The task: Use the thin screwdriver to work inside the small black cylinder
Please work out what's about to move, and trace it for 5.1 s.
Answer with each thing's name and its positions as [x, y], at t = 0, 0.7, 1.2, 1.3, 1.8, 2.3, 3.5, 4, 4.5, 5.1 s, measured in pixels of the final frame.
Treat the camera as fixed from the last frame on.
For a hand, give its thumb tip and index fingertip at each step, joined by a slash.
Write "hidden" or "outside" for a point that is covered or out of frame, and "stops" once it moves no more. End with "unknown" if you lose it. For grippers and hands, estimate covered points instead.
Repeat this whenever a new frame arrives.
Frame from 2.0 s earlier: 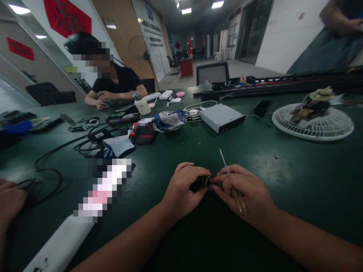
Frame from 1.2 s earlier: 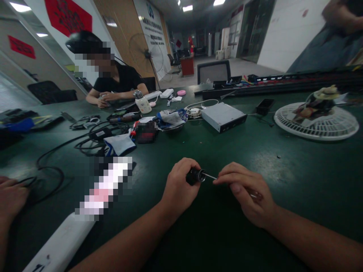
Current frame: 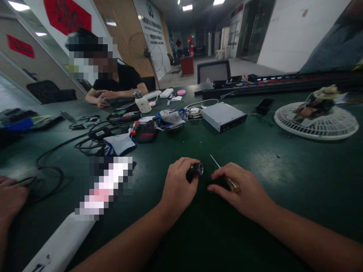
small black cylinder: [195, 171] [202, 177] [203, 179] [203, 181] [199, 174] [198, 175] [200, 175] [201, 176] [204, 179] [204, 179]
thin screwdriver with amber handle: [226, 176] [236, 174] [235, 179] [234, 180] [233, 179] [234, 189] [225, 172] [232, 173] [231, 174] [232, 176]
small round dark insert: [210, 187] [218, 177] [212, 177] hidden hidden hidden [213, 176] [213, 176] hidden hidden
left hand: [194, 174]/[200, 165] [202, 179]/[208, 172] [206, 183]/[211, 175] [207, 185]/[213, 176] [200, 178]/[205, 170] [199, 177]/[204, 170] [203, 179]/[206, 171] [204, 180]/[207, 171] [210, 186]/[212, 176] [211, 186]/[212, 175]
right hand: [214, 186]/[213, 181] [220, 182]/[230, 183] [220, 186]/[228, 192] [219, 187]/[227, 194] [223, 186]/[216, 178] [225, 184]/[217, 193] [218, 184]/[219, 182] [219, 179]/[227, 182] [220, 181]/[229, 186] [220, 182]/[231, 188]

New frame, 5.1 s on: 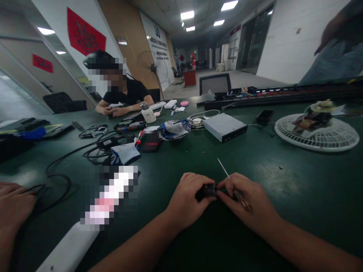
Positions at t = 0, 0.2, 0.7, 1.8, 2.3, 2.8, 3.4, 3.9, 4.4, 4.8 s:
small black cylinder: [207, 190] [205, 188] [197, 184] [201, 187] [202, 187] [199, 181] [202, 185] [203, 185] [206, 192] [203, 189]
thin screwdriver with amber handle: [234, 187] [232, 185] [234, 197] [234, 200] [235, 196] [236, 184] [234, 183] [230, 188] [235, 191] [235, 189]
small round dark insert: hidden hidden hidden hidden [209, 187] [219, 186] [220, 185] [217, 187] hidden hidden
left hand: [215, 198]/[215, 186] [207, 192]/[211, 184] [197, 187]/[201, 180] [200, 189]/[205, 183] [200, 190]/[207, 183] [195, 185]/[205, 176] [201, 189]/[208, 180] [201, 189]/[209, 180] [210, 196]/[216, 186] [205, 191]/[211, 185]
right hand: [223, 193]/[234, 200] [221, 194]/[229, 198] [233, 197]/[215, 195] [225, 196]/[217, 205] [225, 191]/[221, 202] [224, 183]/[219, 184] [224, 192]/[229, 192] [225, 192]/[225, 196] [223, 196]/[232, 203] [223, 196]/[216, 189]

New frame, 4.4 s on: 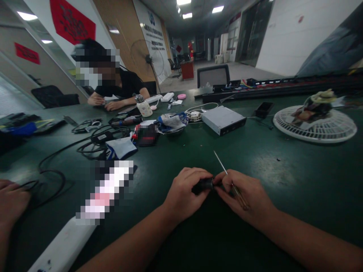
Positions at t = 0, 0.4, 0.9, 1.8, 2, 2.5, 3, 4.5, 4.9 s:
small black cylinder: [204, 184] [201, 182] [198, 181] [198, 180] [198, 181] [196, 177] [196, 174] [204, 186] [196, 177]
thin screwdriver with amber handle: [232, 183] [232, 181] [234, 192] [231, 194] [228, 190] [235, 178] [225, 180] [231, 183] [233, 177]
left hand: [208, 188]/[213, 179] [202, 184]/[209, 177] [199, 182]/[202, 177] [196, 183]/[203, 177] [196, 181]/[203, 176] [192, 179]/[203, 171] [192, 178]/[201, 167] [209, 189]/[214, 180] [196, 181]/[202, 173]
right hand: [220, 188]/[229, 195] [221, 188]/[213, 181] [223, 188]/[213, 191] [221, 191]/[213, 198] [219, 185]/[214, 192] [228, 175]/[220, 178] [220, 187]/[216, 187] [221, 186]/[228, 193] [224, 180]/[215, 174]

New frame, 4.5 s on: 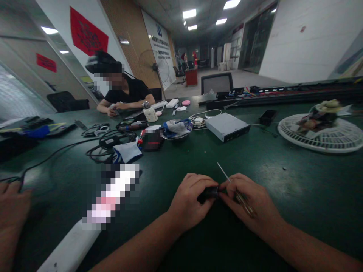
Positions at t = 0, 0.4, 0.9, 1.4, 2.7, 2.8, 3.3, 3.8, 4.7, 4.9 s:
small black cylinder: [209, 193] [201, 184] [201, 188] [201, 188] [203, 185] [202, 185] [202, 185] [204, 185] [210, 195] [206, 189]
thin screwdriver with amber handle: [236, 192] [238, 186] [239, 200] [237, 202] [229, 187] [230, 187] [233, 184] [234, 184] stops
left hand: [213, 197]/[219, 188] [201, 188]/[206, 180] [202, 190]/[207, 184] [201, 190]/[207, 184] [197, 185]/[211, 180] [197, 185]/[211, 179] [199, 187]/[210, 179] [201, 188]/[211, 178] [214, 200]/[219, 190] [207, 192]/[214, 184]
right hand: [226, 195]/[234, 202] [229, 188]/[220, 183] [238, 195]/[222, 200] [231, 197]/[220, 206] [224, 195]/[220, 193] [226, 195]/[221, 195] [225, 191]/[224, 192] [227, 191]/[227, 193] [225, 196]/[233, 198] [226, 192]/[222, 187]

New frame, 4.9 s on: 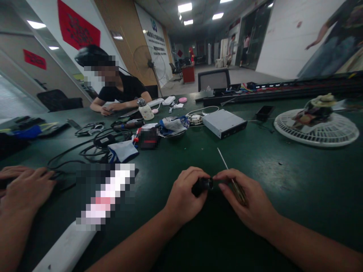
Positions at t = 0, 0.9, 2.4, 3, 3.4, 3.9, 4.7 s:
small black cylinder: [202, 185] [200, 186] [201, 184] [197, 178] [197, 180] [198, 180] [206, 189]
thin screwdriver with amber handle: [233, 180] [234, 193] [233, 187] [221, 191] [225, 189] [222, 190] [234, 181]
small round dark insert: hidden hidden hidden [209, 200] [213, 196] [211, 197] [216, 184]
left hand: [204, 189]/[210, 181] [199, 187]/[205, 183] [198, 186]/[208, 178] [193, 183]/[202, 174] [194, 184]/[203, 175] [194, 184]/[203, 176] [209, 192]/[216, 183]
right hand: [222, 187]/[218, 183] [227, 188]/[218, 196] [224, 178]/[222, 192] [213, 212]/[213, 202] [219, 199]/[220, 199] [218, 200]/[219, 201] [222, 191]/[231, 193]

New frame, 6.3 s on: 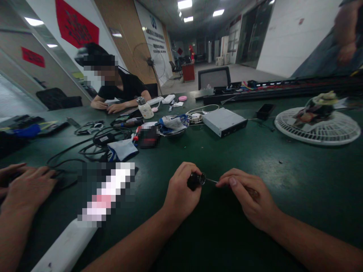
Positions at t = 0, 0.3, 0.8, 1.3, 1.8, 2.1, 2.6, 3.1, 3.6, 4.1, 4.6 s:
small black cylinder: [196, 180] [198, 182] [199, 183] [200, 184] [199, 183] [198, 178] [197, 176] [198, 177] [198, 178] [198, 178] [206, 187]
thin screwdriver with amber handle: [234, 187] [233, 188] [232, 189] [236, 191] [234, 189] [234, 177] [226, 183] [229, 179] [227, 187] [229, 185] [235, 182]
small round dark insert: hidden hidden hidden hidden [214, 186] [220, 194] [214, 188] [216, 186] [213, 191] [214, 186] [216, 184]
left hand: [195, 183]/[201, 177] [198, 184]/[203, 179] [198, 184]/[204, 179] [200, 186]/[207, 182] [196, 184]/[206, 179] [194, 182]/[204, 172] [194, 181]/[202, 171] [195, 183]/[203, 172] [195, 184]/[204, 173] [195, 184]/[204, 174] [208, 192]/[213, 180]
right hand: [230, 179]/[217, 188] [229, 181]/[216, 189] [226, 181]/[216, 192] [232, 185]/[218, 191] [227, 181]/[219, 191] [224, 177]/[221, 180] [221, 194]/[219, 192] [222, 192]/[226, 193] [220, 195]/[226, 199] [220, 191]/[226, 195] [221, 190]/[232, 194]

